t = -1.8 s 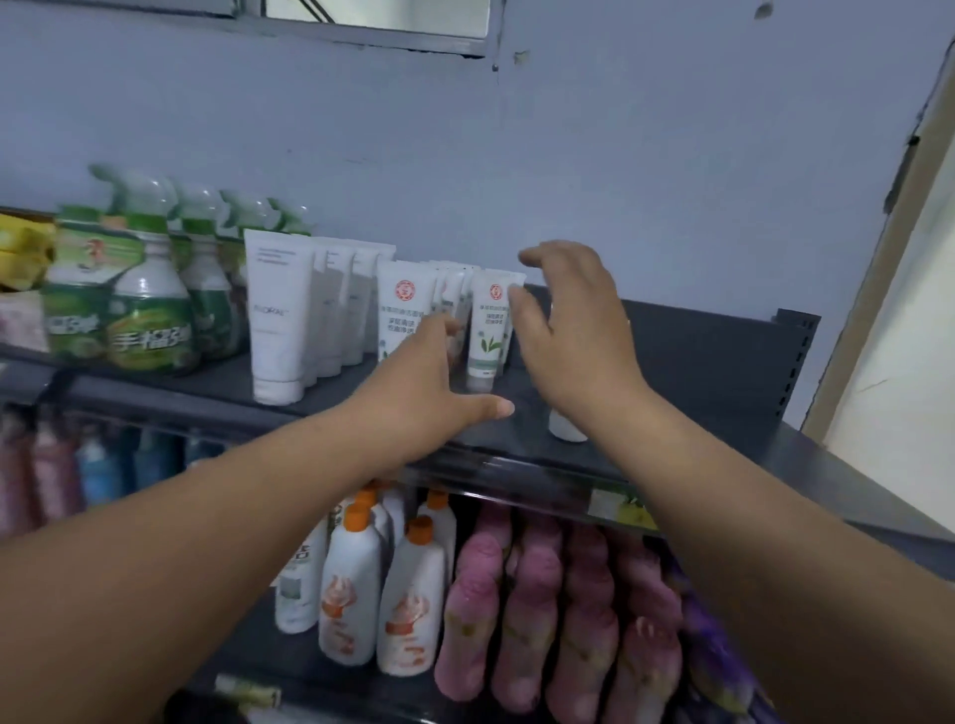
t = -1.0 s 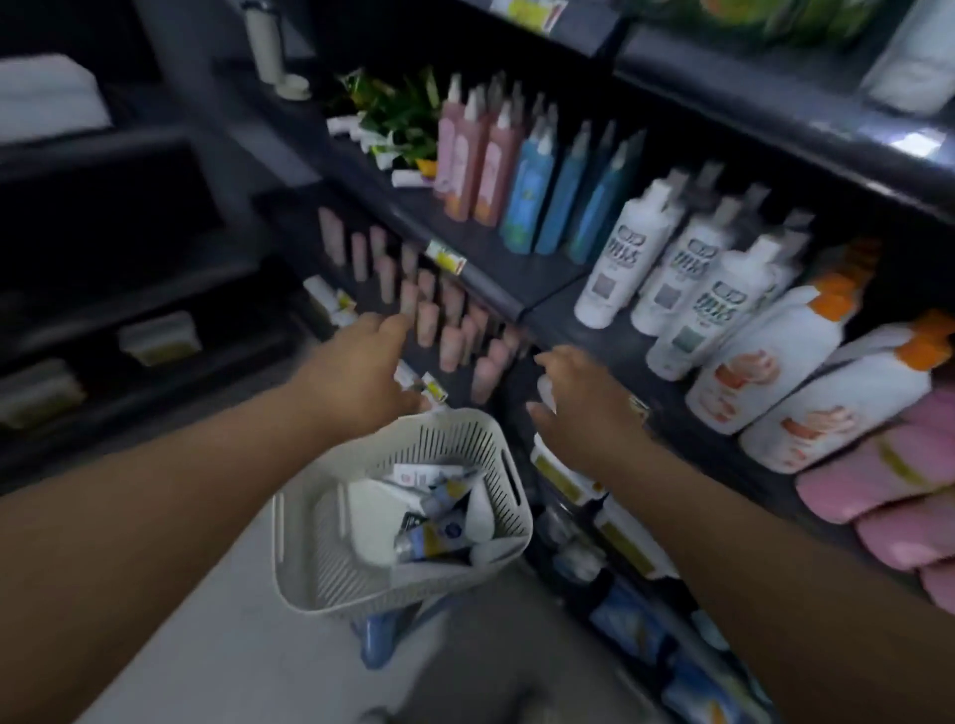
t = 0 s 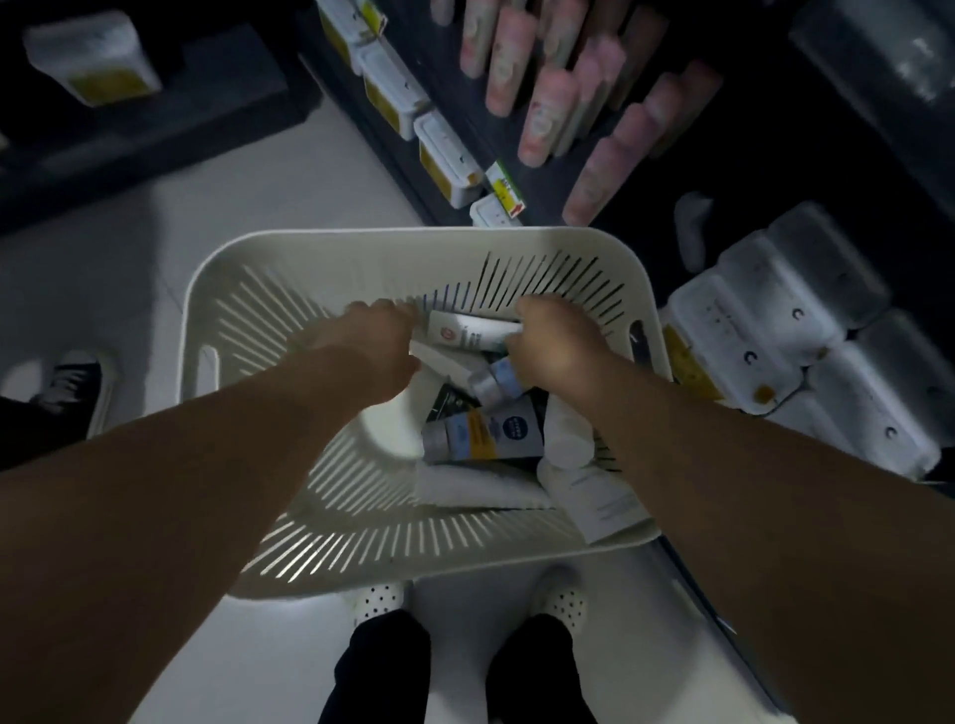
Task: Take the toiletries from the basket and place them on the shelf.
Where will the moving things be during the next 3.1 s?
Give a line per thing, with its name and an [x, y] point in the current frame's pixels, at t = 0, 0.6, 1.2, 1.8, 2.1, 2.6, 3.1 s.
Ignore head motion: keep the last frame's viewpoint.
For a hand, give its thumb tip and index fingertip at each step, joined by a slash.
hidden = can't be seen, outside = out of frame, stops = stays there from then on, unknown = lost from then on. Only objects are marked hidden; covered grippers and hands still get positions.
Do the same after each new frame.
white tube with teal seaweed print: [448, 363] [435, 364] [363, 165] hidden hidden hidden hidden
white tube with teal seaweed print: [475, 331] [456, 340] [476, 178] hidden hidden hidden hidden
left hand: [418, 359]/[409, 310] [407, 356]/[395, 360] [405, 108]/[372, 88] unknown
right hand: [515, 335]/[521, 328] [487, 350]/[491, 340] [455, 215]/[455, 194] unknown

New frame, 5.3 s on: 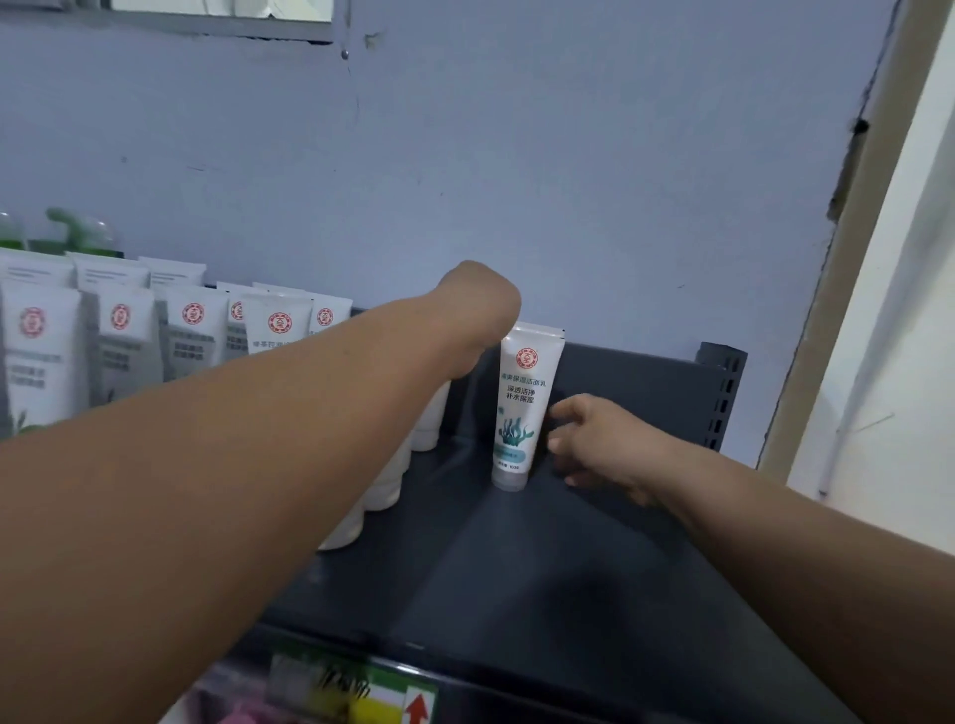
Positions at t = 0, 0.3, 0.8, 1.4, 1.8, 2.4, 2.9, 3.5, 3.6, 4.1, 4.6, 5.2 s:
left hand: [496, 328]/[495, 329] [435, 284]/[450, 234] outside outside outside outside outside unknown
right hand: [553, 444]/[544, 425] [541, 330]/[542, 297] outside outside outside outside outside outside outside outside outside outside

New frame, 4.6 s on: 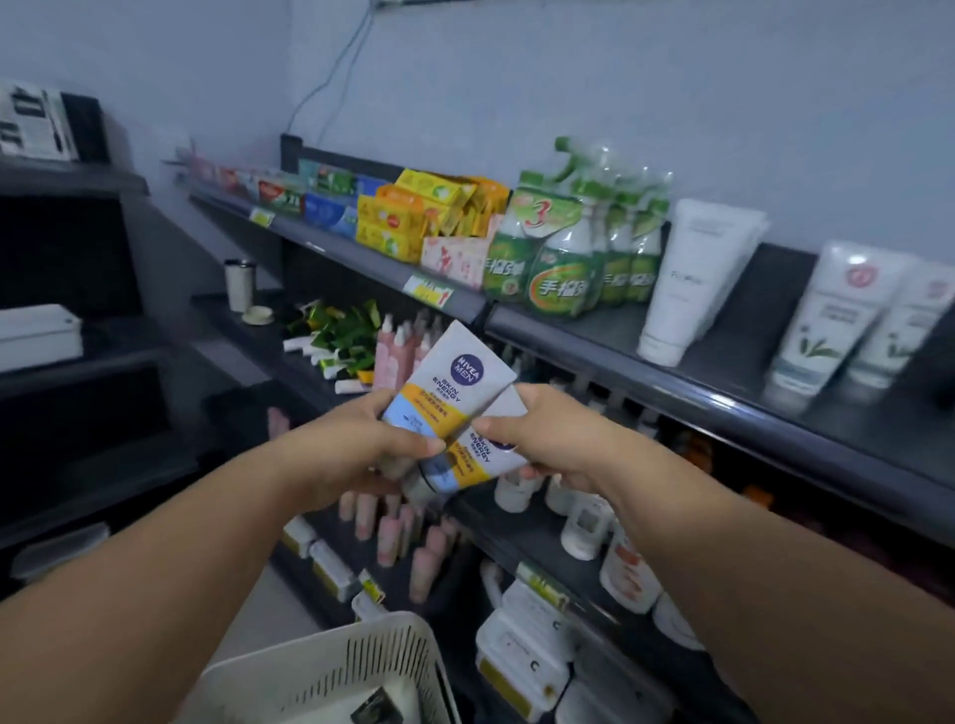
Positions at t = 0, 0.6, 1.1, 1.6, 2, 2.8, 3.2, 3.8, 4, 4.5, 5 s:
Nivea Men tube: [443, 393] [751, 323] outside outside outside outside outside outside outside outside hidden
Nivea Men tube: [475, 452] [781, 365] outside outside outside outside outside outside outside outside hidden
left hand: [446, 453]/[443, 414] [766, 383]/[735, 355] outside outside outside outside outside outside outside outside [472, 606]/[462, 520]
right hand: [476, 421]/[475, 420] [730, 397]/[718, 354] outside outside outside outside outside outside outside outside [509, 605]/[524, 526]

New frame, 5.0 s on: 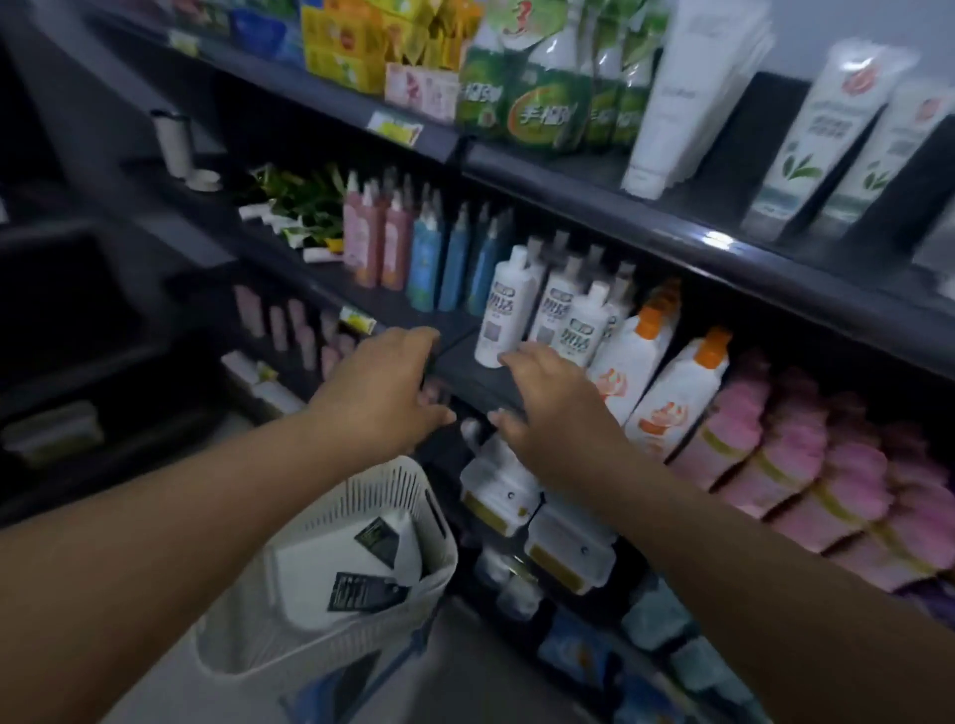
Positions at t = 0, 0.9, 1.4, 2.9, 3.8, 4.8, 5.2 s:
white Floral tube: [407, 552] [407, 552] [403, 546] [365, 382] [629, 159] outside outside
white Floral tube: hidden [420, 585] [420, 585] [318, 421] [566, 127] outside outside
left hand: [458, 411]/[445, 343] [342, 548]/[321, 534] [381, 593]/[385, 596] [345, 426]/[332, 416] [552, 184]/[592, 161] outside outside
right hand: [491, 413]/[504, 350] [385, 528]/[404, 524] [386, 564]/[412, 548] [365, 403]/[351, 404] [587, 232]/[562, 172] outside outside

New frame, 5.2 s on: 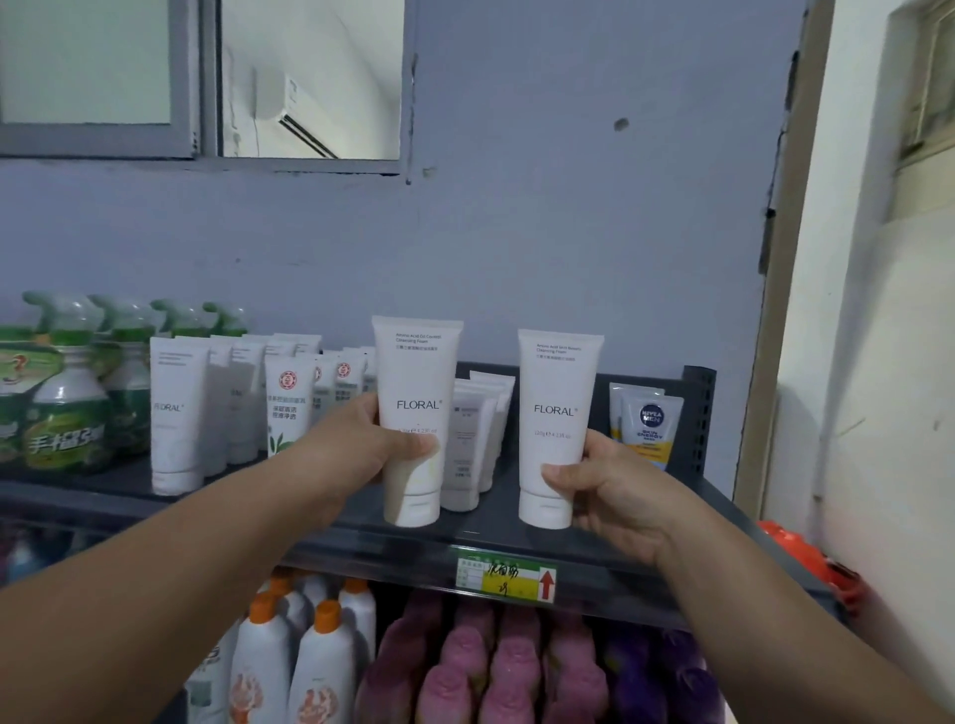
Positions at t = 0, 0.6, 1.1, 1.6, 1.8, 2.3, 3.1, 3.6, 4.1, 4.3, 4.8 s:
white Floral tube: [554, 427] [394, 412] [294, 418] [251, 413] [326, 387] [331, 394] [273, 417] [284, 422] [276, 421] stops
white Floral tube: [415, 419] [217, 419] [90, 414] [99, 400] [141, 393] [132, 385] [133, 397] [153, 404] [163, 407] stops
left hand: [432, 445]/[432, 414] [245, 440]/[238, 411] [115, 435]/[115, 409] [107, 424]/[110, 394] [143, 422]/[147, 389] [133, 405]/[127, 374] [132, 410]/[108, 394] [147, 422]/[126, 405] [128, 445]/[108, 410] [80, 472]/[57, 420] outside
right hand: [536, 475]/[527, 437] [368, 468]/[366, 425] [260, 475]/[264, 431] [179, 472]/[196, 425] [242, 444]/[261, 395] [240, 452]/[260, 407] [191, 456]/[222, 418] [216, 457]/[241, 434] [218, 474]/[255, 441] [136, 508]/[143, 478] outside

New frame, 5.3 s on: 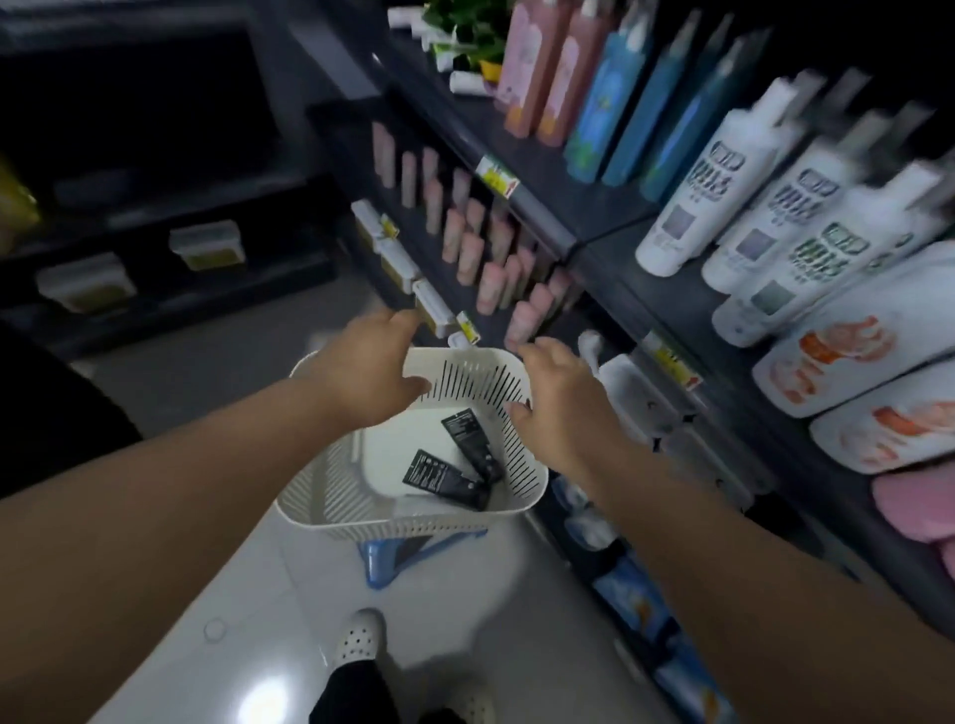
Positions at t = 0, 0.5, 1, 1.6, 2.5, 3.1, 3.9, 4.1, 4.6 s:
white Floral tube: [436, 508] [436, 508] [453, 512] [419, 484] [461, 281] hidden hidden hidden hidden
black and green men's tube: [472, 443] [472, 443] [469, 434] [464, 428] [564, 186] outside outside outside hidden
left hand: [432, 379]/[420, 312] [426, 468]/[426, 439] [417, 524]/[430, 497] [384, 492]/[391, 474] [410, 272]/[430, 291] outside unknown
right hand: [509, 406]/[517, 348] [465, 443]/[471, 418] [445, 499]/[467, 470] [463, 461]/[462, 457] [580, 187]/[574, 153] outside unknown

